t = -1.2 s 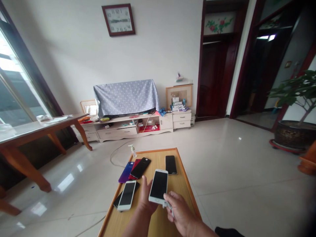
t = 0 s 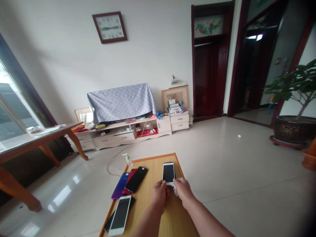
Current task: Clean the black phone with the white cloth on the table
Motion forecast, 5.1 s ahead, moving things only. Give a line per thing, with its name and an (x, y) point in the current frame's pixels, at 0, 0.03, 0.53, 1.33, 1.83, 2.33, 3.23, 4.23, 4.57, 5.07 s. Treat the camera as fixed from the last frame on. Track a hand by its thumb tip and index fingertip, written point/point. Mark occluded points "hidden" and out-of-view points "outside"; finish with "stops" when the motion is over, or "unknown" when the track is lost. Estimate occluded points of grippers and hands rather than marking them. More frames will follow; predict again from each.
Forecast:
black phone: (136, 179) (136, 179) (136, 179) (136, 179) (137, 178) (139, 177) (148, 204) (150, 234) stops
white cloth: (175, 190) (175, 190) (173, 189) (160, 213) (160, 210) (161, 208) (166, 214) outside outside outside
left hand: (168, 178)/(167, 183) (168, 178)/(168, 183) (169, 181)/(169, 181) (149, 187)/(147, 184) (137, 185)/(130, 178) (140, 184)/(132, 176) (147, 221)/(137, 211) outside outside outside
right hand: (173, 177)/(173, 182) (173, 177)/(174, 182) (174, 178)/(175, 179) (160, 200)/(161, 205) (159, 198)/(161, 204) (160, 196)/(162, 202) (167, 199)/(167, 201) (149, 234)/(154, 231) (146, 233)/(148, 233) outside

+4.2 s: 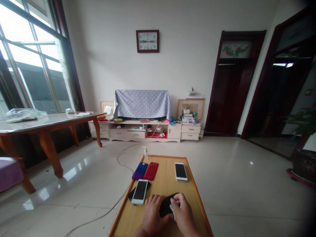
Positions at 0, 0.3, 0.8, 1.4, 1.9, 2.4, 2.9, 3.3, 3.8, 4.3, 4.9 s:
white cloth: (173, 207) (169, 205) (172, 203) (162, 199) (163, 195) (165, 195) (167, 195) (169, 193) (172, 192) (163, 195) (160, 199)
left hand: (171, 218)/(168, 201) (165, 204)/(164, 209) (163, 214)/(164, 201) (162, 216)/(163, 203) (160, 212)/(159, 198) (159, 209)/(161, 196) (163, 212)/(164, 198) (161, 210)/(161, 197) (159, 214)/(160, 196) (159, 212)/(159, 197) (159, 212)/(159, 196)
right hand: (173, 198)/(174, 200) (172, 196)/(171, 199) (172, 203)/(172, 203) (167, 211)/(162, 204) (165, 207)/(163, 199) unknown

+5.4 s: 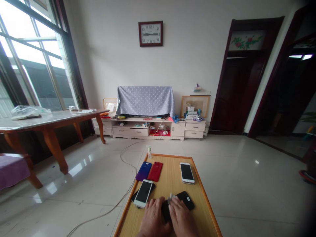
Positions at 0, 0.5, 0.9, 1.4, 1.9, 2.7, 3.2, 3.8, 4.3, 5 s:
white cloth: (171, 197) (175, 191) (177, 190) (180, 191) (184, 194) (182, 200) (183, 194) (170, 195) (171, 200) (183, 200)
right hand: (169, 208)/(166, 202) (172, 201)/(171, 193) (176, 201)/(174, 192) (179, 202)/(176, 193) (181, 207)/(180, 197) (179, 214)/(176, 204) (181, 207)/(178, 197) (172, 204)/(169, 194) (173, 212)/(168, 201) (182, 216)/(179, 204)

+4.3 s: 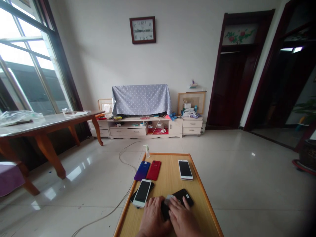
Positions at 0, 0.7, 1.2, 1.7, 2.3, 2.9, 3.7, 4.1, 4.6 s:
white cloth: (169, 198) (181, 197) (172, 202) (171, 201) (180, 188) (169, 197) (168, 200) (173, 201) (179, 198)
right hand: (172, 210)/(167, 199) (181, 213)/(178, 202) (175, 216)/(171, 205) (176, 215)/(169, 202) (179, 198)/(176, 189) (175, 211)/(168, 198) (175, 215)/(165, 202) (179, 218)/(169, 205) (184, 217)/(176, 204)

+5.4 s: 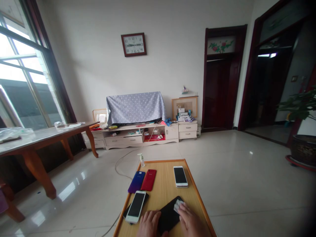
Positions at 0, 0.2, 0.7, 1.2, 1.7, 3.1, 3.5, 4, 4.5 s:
black phone: (170, 215) (171, 215) (172, 218) (172, 211) (168, 215) (169, 219) stops
white cloth: (178, 206) (179, 205) (182, 209) (189, 208) (184, 211) (182, 224) (178, 234) (178, 222) (171, 217)
left hand: (163, 236)/(162, 214) outside/(163, 219) outside/(164, 227) (159, 222)/(162, 221) (158, 207)/(159, 218) outside/(159, 216) outside/(157, 218) stops
right hand: (182, 219)/(174, 211) (184, 210)/(179, 209) (188, 208)/(185, 204) (191, 205)/(189, 203) (188, 208)/(186, 206) (186, 217)/(185, 214) (179, 208)/(177, 205) (179, 221)/(178, 224) (172, 221)/(170, 225)

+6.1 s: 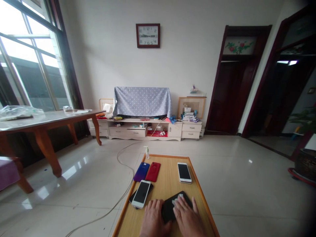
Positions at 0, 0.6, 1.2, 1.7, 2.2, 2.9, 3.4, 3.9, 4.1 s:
white cloth: (178, 199) (177, 198) (169, 199) (172, 193) (177, 192) hidden hidden (177, 206) (180, 199)
left hand: (167, 223)/(165, 207) (166, 221)/(164, 202) (165, 217)/(164, 202) (164, 214)/(164, 201) (167, 221)/(164, 202) stops
right hand: (173, 211)/(170, 203) (170, 209)/(170, 200) (166, 211)/(163, 202) (169, 202)/(165, 196) (171, 203)/(168, 196) unknown

